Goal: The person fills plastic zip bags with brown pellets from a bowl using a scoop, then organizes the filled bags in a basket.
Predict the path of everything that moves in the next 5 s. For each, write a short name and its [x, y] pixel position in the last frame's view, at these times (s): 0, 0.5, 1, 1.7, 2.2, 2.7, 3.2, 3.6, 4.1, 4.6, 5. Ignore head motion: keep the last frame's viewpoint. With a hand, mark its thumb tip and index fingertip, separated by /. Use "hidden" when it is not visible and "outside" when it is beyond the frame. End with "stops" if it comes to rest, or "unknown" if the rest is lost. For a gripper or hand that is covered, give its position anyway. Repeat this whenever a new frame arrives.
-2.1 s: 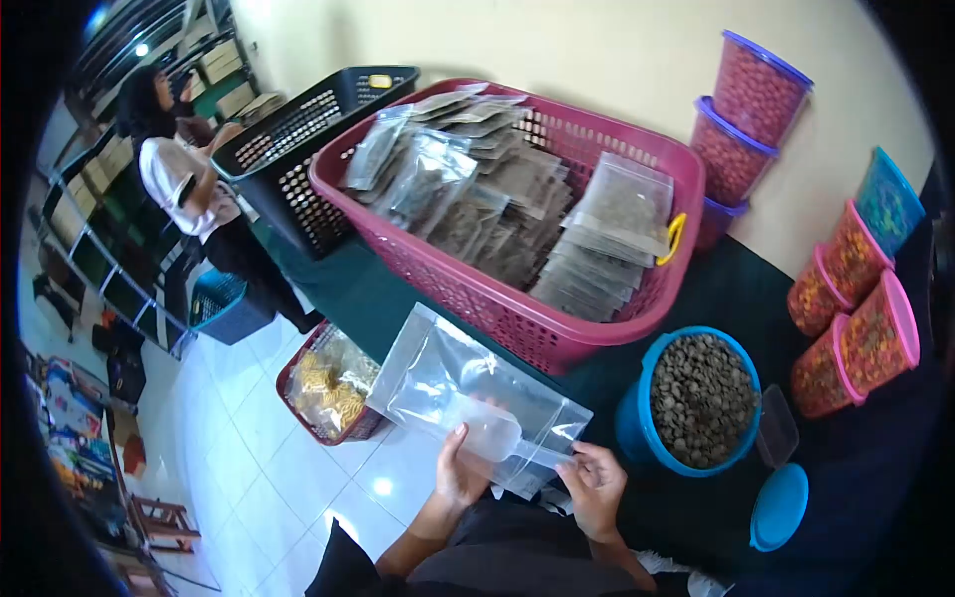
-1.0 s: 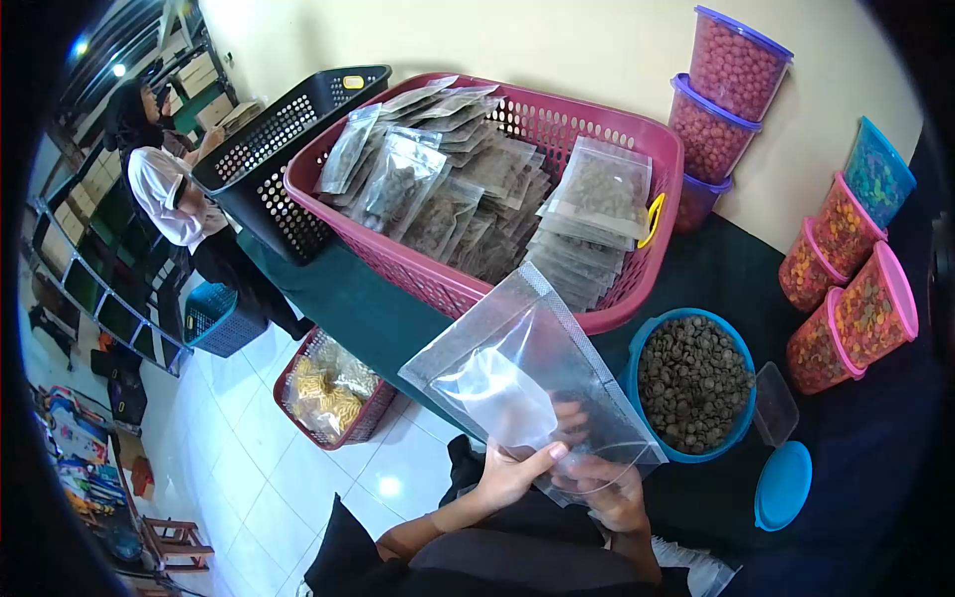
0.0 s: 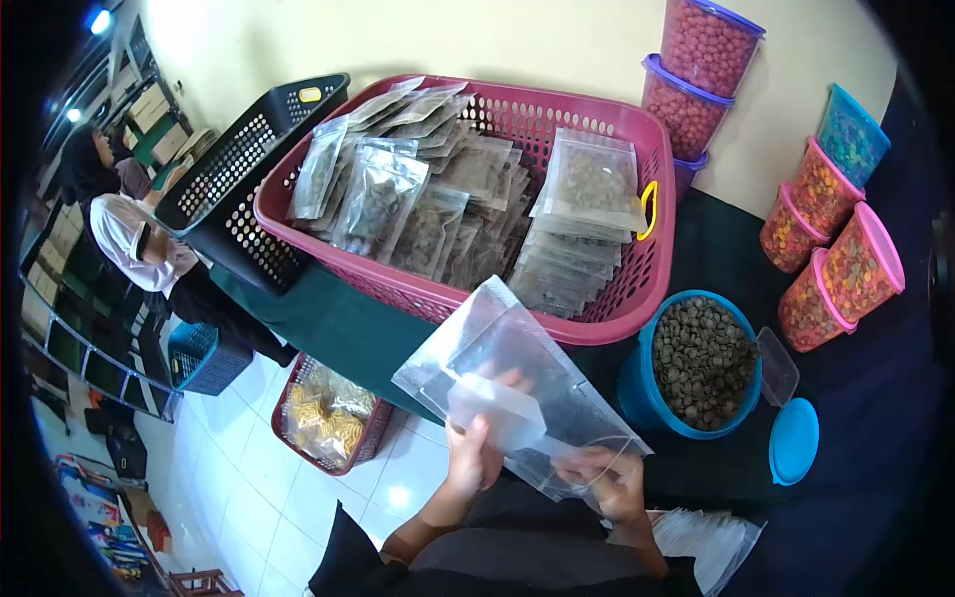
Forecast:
clear plastic zip bag: [515, 394] [528, 426] [567, 412] [599, 428] [575, 450] [544, 449] [548, 431] [575, 424] [560, 426] [566, 425] [573, 421]
translucent plastic scoop: [513, 422] [524, 449] [553, 431] [577, 441] [570, 452] [585, 456] [744, 432] [796, 367] [789, 339] [778, 335] [752, 366]
left hand: [478, 418]/[493, 368] [448, 407]/[469, 378] [483, 393]/[472, 357] [492, 378]/[568, 381] [467, 432]/[556, 410] [450, 407]/[512, 424] [479, 395]/[540, 398] [506, 388]/[580, 387] [507, 400]/[559, 388] [499, 394]/[556, 396] [509, 387]/[567, 386]
right hand: [584, 466]/[572, 461] [610, 471]/[597, 464] [637, 451]/[622, 445] [665, 442]/[650, 435] [633, 439]/[617, 434] [658, 436]/[648, 423] [806, 454]/[801, 436] [827, 360]/[828, 355] [818, 316]/[821, 320] [805, 311]/[806, 314] [799, 360]/[783, 368]

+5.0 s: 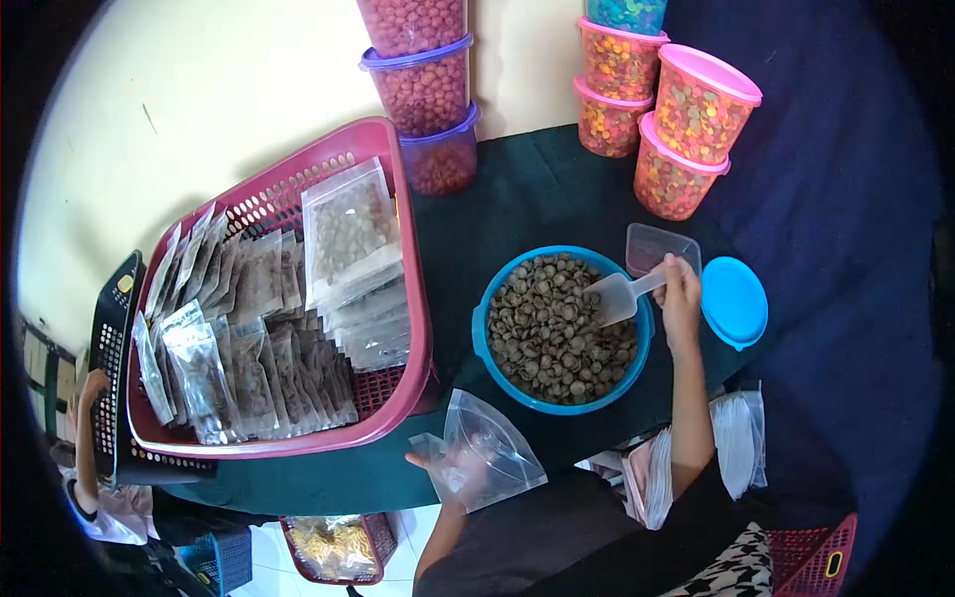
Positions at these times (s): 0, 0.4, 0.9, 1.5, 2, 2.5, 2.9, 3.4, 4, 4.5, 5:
clear plastic zip bag: [479, 452] [476, 464] [487, 424] [483, 436] [492, 442] [489, 444] [506, 441] [500, 439] [497, 437] [489, 443] [483, 451]
translucent plastic scoop: [622, 294] [608, 307] [609, 308] [609, 308] [609, 308] [609, 308] [609, 308] [600, 307] [612, 317] [552, 428] [520, 440]
left hand: [403, 459]/[449, 428] [399, 451]/[442, 426] [432, 456]/[458, 410] [491, 446]/[451, 426] [536, 478]/[451, 405] [534, 474]/[444, 416] [544, 467]/[457, 428] [545, 462]/[452, 432] [529, 474]/[452, 412] [518, 486]/[452, 406] [510, 492]/[451, 412]
right hand: [673, 256]/[659, 275] [675, 300]/[687, 290] [546, 444]/[541, 421] [525, 451]/[518, 434] [526, 467]/[523, 451] [530, 476]/[531, 438] [641, 341]/[640, 328] [614, 291]/[620, 299] [637, 304]/[642, 315] [576, 415]/[592, 422] [545, 434]/[551, 431]

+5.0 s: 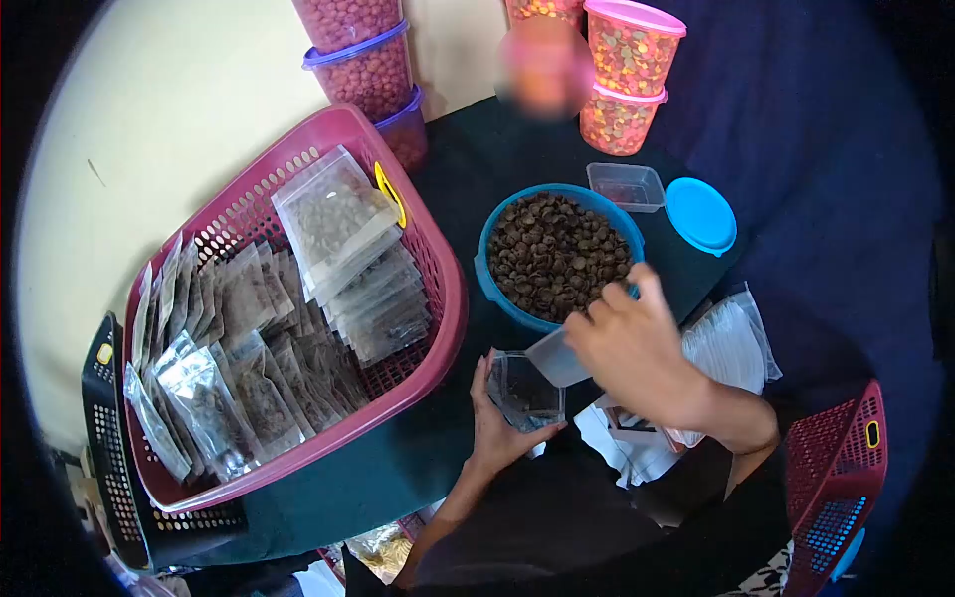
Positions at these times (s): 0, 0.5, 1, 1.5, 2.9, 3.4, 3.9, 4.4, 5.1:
clear plastic zip bag: [524, 391] [527, 388] [528, 379] [537, 374] [533, 376] stops
translucent plastic scoop: [564, 355] [547, 208] [574, 235] [523, 216] [618, 213] [621, 212] [648, 248] [609, 259] [614, 256]
left hand: [561, 426]/[481, 360] [564, 424]/[476, 367] [573, 406]/[472, 374] [577, 392]/[522, 367] [574, 408]/[490, 359] [565, 417]/[486, 364] stops
right hand: [589, 336]/[593, 333] [589, 198]/[569, 185] [592, 214]/[594, 212] [547, 200]/[549, 196] [644, 217]/[634, 196] [644, 206]/[647, 202] [663, 225]/[662, 222] [622, 256]/[629, 257] [574, 276]/[559, 254]

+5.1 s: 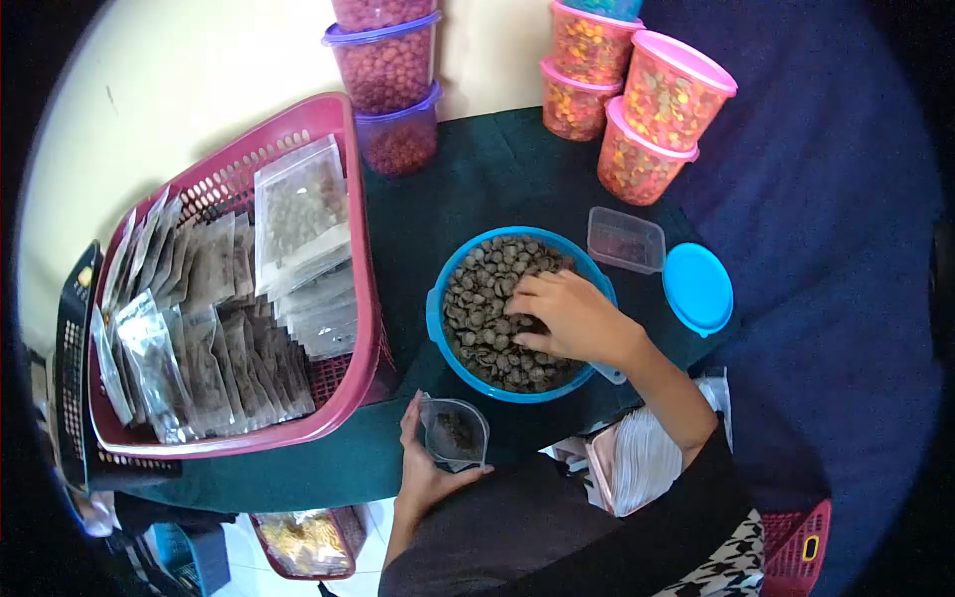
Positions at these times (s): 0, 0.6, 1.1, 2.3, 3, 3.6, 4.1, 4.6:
translucent plastic scoop: [575, 343] [575, 343] [562, 330] [566, 334] [504, 428] [474, 444] [604, 239] [573, 228]
left hand: [486, 469]/[410, 405] [494, 467]/[422, 409] [489, 471]/[421, 407] [488, 473]/[409, 405] [486, 468]/[421, 402] [486, 463]/[427, 405] [492, 468]/[401, 413] [499, 465]/[385, 433]
right hand: [523, 343]/[514, 316] [611, 355]/[617, 330] [616, 354]/[592, 363] [648, 372]/[618, 389] [621, 413]/[599, 443] [478, 484]/[503, 475] [639, 224]/[643, 256] [596, 150]/[615, 191]

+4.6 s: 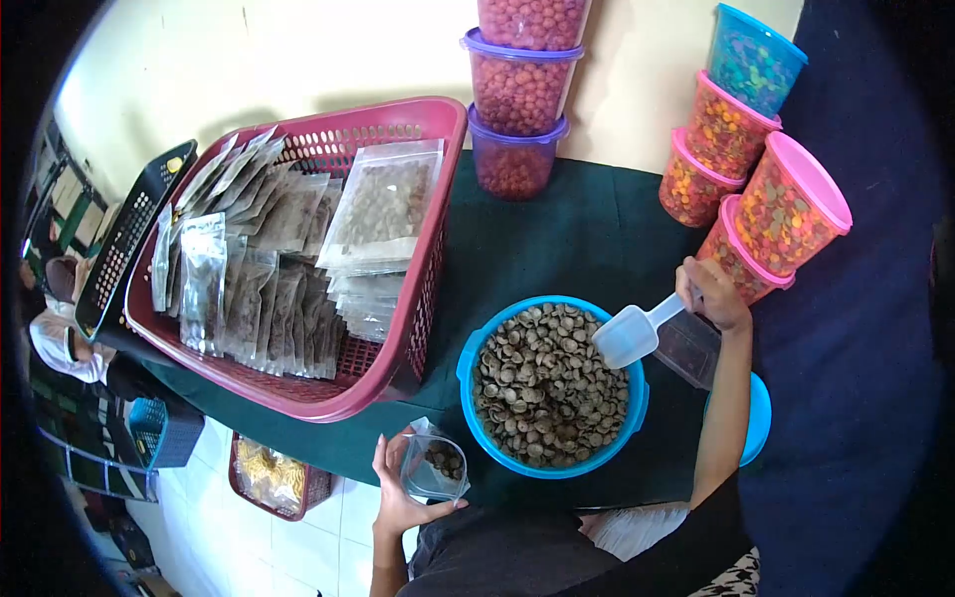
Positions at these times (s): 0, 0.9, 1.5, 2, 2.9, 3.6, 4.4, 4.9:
translucent plastic scoop: [633, 331] [624, 308] [621, 312] [608, 334] [612, 390] [433, 488] [537, 517] [544, 471]
left hand: [464, 509]/[378, 436] [467, 500]/[385, 433] [472, 499]/[389, 436] [473, 498]/[392, 433] [460, 505]/[390, 429] [432, 510]/[405, 428] [431, 507]/[405, 435] [431, 504]/[388, 431]
right hand: [687, 259]/[691, 307] [678, 271]/[688, 310] [636, 296]/[640, 317] [654, 272]/[664, 309] [697, 401]/[673, 428] [507, 511]/[496, 538] [614, 593]/[590, 571] [647, 441]/[607, 457]

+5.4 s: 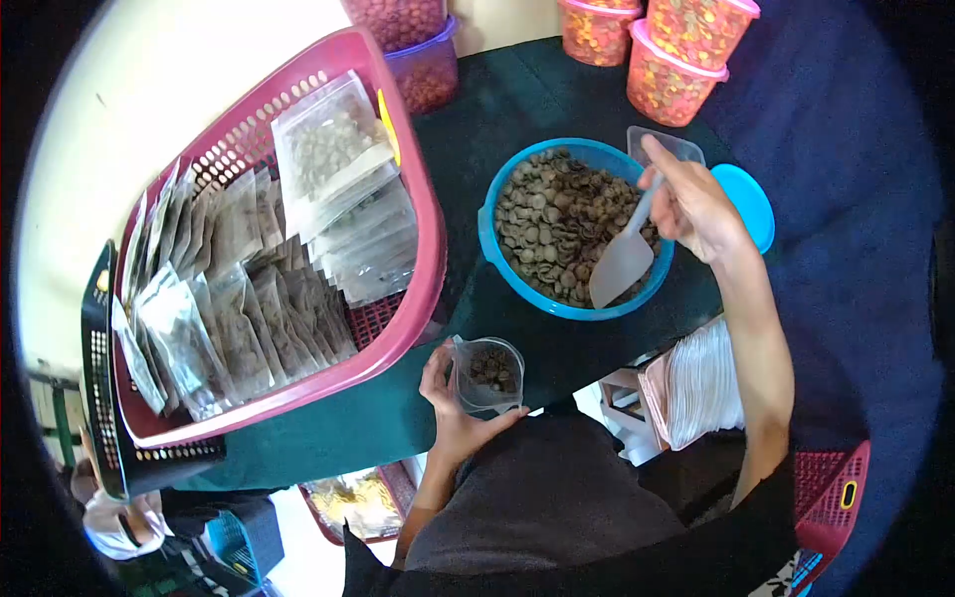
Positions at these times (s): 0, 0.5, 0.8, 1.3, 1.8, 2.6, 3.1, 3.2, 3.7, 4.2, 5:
clear plastic zip bag: [488, 373] [483, 377] [487, 375] [494, 368] [494, 362] [482, 376] [482, 377] [487, 376] [485, 374] [485, 376] [512, 369]
translucent plastic scoop: [625, 260] [626, 286] [616, 261] [633, 240] [628, 234] [536, 368] [511, 373] [535, 352] [616, 253] stops
left hand: [522, 413]/[436, 358] [515, 418]/[435, 356] [518, 417]/[438, 357] [530, 407]/[444, 354] [532, 396]/[441, 354] [525, 407]/[435, 357] [524, 411]/[440, 354] [521, 410]/[439, 356] [517, 413]/[436, 359] [517, 415]/[436, 357] [456, 394]/[437, 374]
right hand: [658, 139]/[646, 186] [688, 327]/[655, 332] [669, 323]/[635, 326] [707, 299]/[678, 310] [692, 290]/[667, 300] [634, 360]/[627, 387] [536, 449]/[568, 436] [593, 417]/[609, 413] [674, 321]/[645, 327] [604, 381]/[627, 359] [535, 377]/[544, 348]

